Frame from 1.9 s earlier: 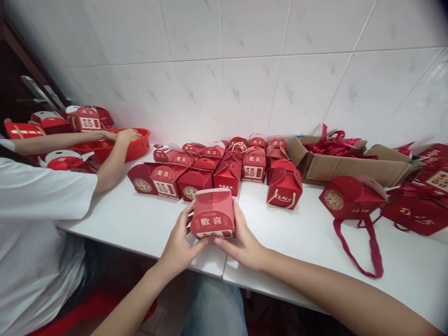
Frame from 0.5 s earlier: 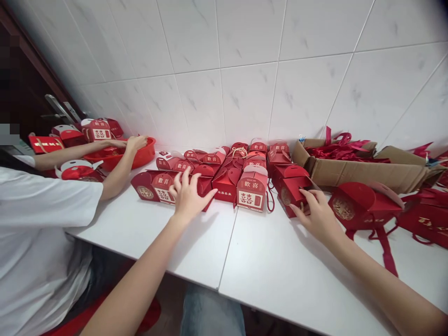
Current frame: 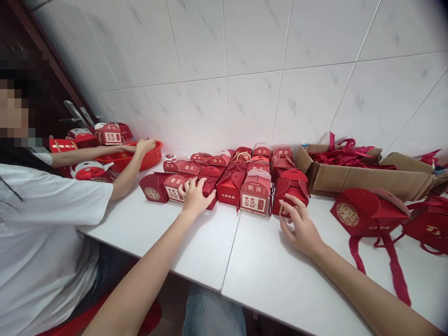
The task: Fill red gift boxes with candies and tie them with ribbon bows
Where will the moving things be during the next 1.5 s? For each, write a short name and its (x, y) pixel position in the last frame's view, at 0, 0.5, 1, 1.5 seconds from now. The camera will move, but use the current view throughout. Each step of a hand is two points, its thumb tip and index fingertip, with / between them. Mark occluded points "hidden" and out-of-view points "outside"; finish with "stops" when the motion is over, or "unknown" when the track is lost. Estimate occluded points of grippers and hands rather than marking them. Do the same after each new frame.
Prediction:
red gift box with red cord handle: (367, 213) (367, 213) (345, 212) (327, 211)
crimson satin ribbon: (392, 264) (392, 264) (380, 263) (370, 261)
left hand: (213, 190)/(207, 180) (218, 191)/(208, 179) (284, 238)/(286, 212) (337, 228)/(346, 210)

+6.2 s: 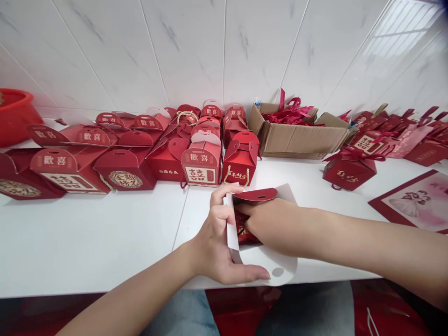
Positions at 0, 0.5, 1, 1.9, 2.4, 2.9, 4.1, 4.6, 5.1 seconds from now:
red gift box with red cord handle: (260, 229) (257, 223) (258, 222) (262, 219) (266, 229) (267, 236) (270, 229) (261, 223) (253, 216)
small red wrapped candy: hidden (286, 162) (318, 164) hidden hidden hidden hidden hidden outside
left hand: (266, 287)/(245, 229) (265, 264)/(237, 213) (264, 253)/(237, 210) (260, 245)/(237, 207) (268, 279)/(253, 218) (271, 296)/(250, 229) (269, 279)/(270, 227) (265, 267)/(255, 229) (256, 248)/(244, 221)
right hand: (255, 233)/(248, 235) (304, 174)/(294, 166) (327, 172)/(331, 166) outside unknown

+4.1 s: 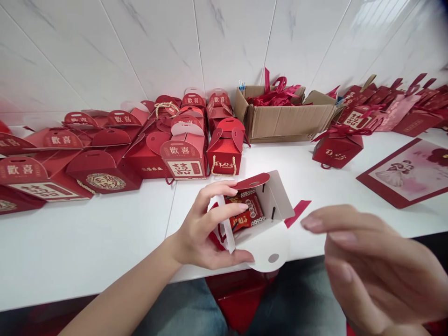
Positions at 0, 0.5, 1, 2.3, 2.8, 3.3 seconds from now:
red gift box with red cord handle: (251, 216) (244, 210) (237, 205) (243, 205) (243, 210) (245, 203)
small red wrapped candy: hidden hidden (427, 198) (310, 185) (276, 203) hidden
left hand: (253, 264)/(247, 213) (249, 253)/(232, 218) (241, 236)/(222, 211) (244, 238)/(226, 211) (247, 246)/(224, 212) (237, 225)/(227, 179)
right hand: (311, 256)/(322, 235) (251, 235)/(249, 248) (251, 228)/(243, 226) (309, 186)/(305, 184) (294, 229)/(282, 199) (276, 213)/(257, 202)

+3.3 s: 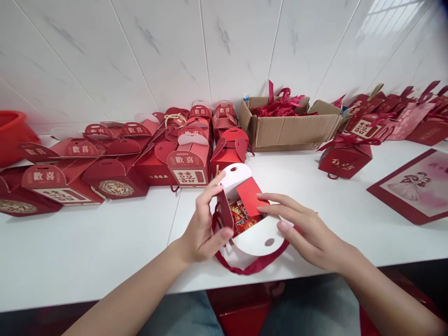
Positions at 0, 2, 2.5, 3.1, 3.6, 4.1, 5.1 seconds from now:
red gift box with red cord handle: (246, 215) (237, 215) (237, 215) (239, 201) (240, 198) (241, 198) (236, 205)
crimson satin ribbon: (258, 265) (310, 247) (320, 261) (402, 178) (320, 217) (309, 210) (279, 244)
left hand: (237, 237)/(228, 191) (193, 273)/(188, 288) unknown
right hand: (278, 227)/(259, 214) (404, 256)/(408, 251) outside (369, 79)/(346, 73) (261, 176)/(252, 172) (248, 165)/(247, 169) (227, 180)/(232, 189)

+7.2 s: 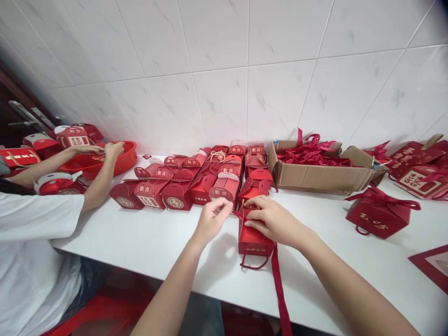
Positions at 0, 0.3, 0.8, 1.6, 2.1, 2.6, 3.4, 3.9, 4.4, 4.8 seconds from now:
crimson satin ribbon: (277, 278) (279, 278) (280, 252) (243, 206) (246, 206) (243, 214) (244, 212) (243, 215) (243, 207) (271, 193)
left hand: (235, 204)/(230, 215) (237, 205)/(235, 221) (230, 166)/(222, 184) (207, 153)/(203, 176) (204, 155)/(203, 170) (218, 197)/(198, 206) (216, 193)/(199, 199) unknown
right hand: (247, 221)/(246, 223) (246, 220)/(246, 223) (272, 243)/(264, 200) (301, 215)/(298, 220) (322, 211)/(319, 215) (279, 216)/(277, 216) (289, 217)/(286, 218) (288, 247)/(281, 243) (280, 203)/(272, 177) (287, 172)/(277, 168)

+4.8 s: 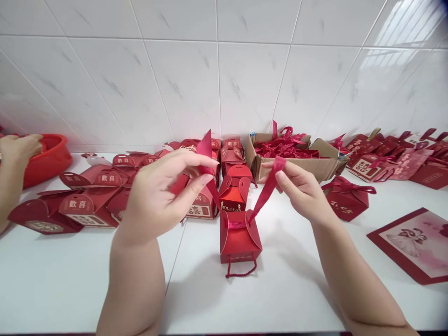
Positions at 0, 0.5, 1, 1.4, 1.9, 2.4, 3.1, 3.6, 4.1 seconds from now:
crimson satin ribbon: (260, 202) (268, 195) (259, 197) (261, 201) (246, 176) (249, 178) (239, 185) (237, 198) (236, 228)
left hand: (208, 179)/(217, 167) (217, 161)/(200, 141) (213, 161)/(190, 139) (219, 166)/(216, 161) (243, 177)/(235, 160) (242, 188)/(245, 178) (228, 189)/(240, 192) (187, 198)/(183, 182) (156, 241)/(152, 234)
right hand: (276, 172)/(262, 168) (288, 157)/(275, 157) (274, 165)/(269, 161) (264, 169)/(259, 165) (250, 174)/(245, 194) (258, 167)/(249, 175) (250, 185)/(235, 186) (282, 190)/(275, 197) (314, 232)/(317, 243)

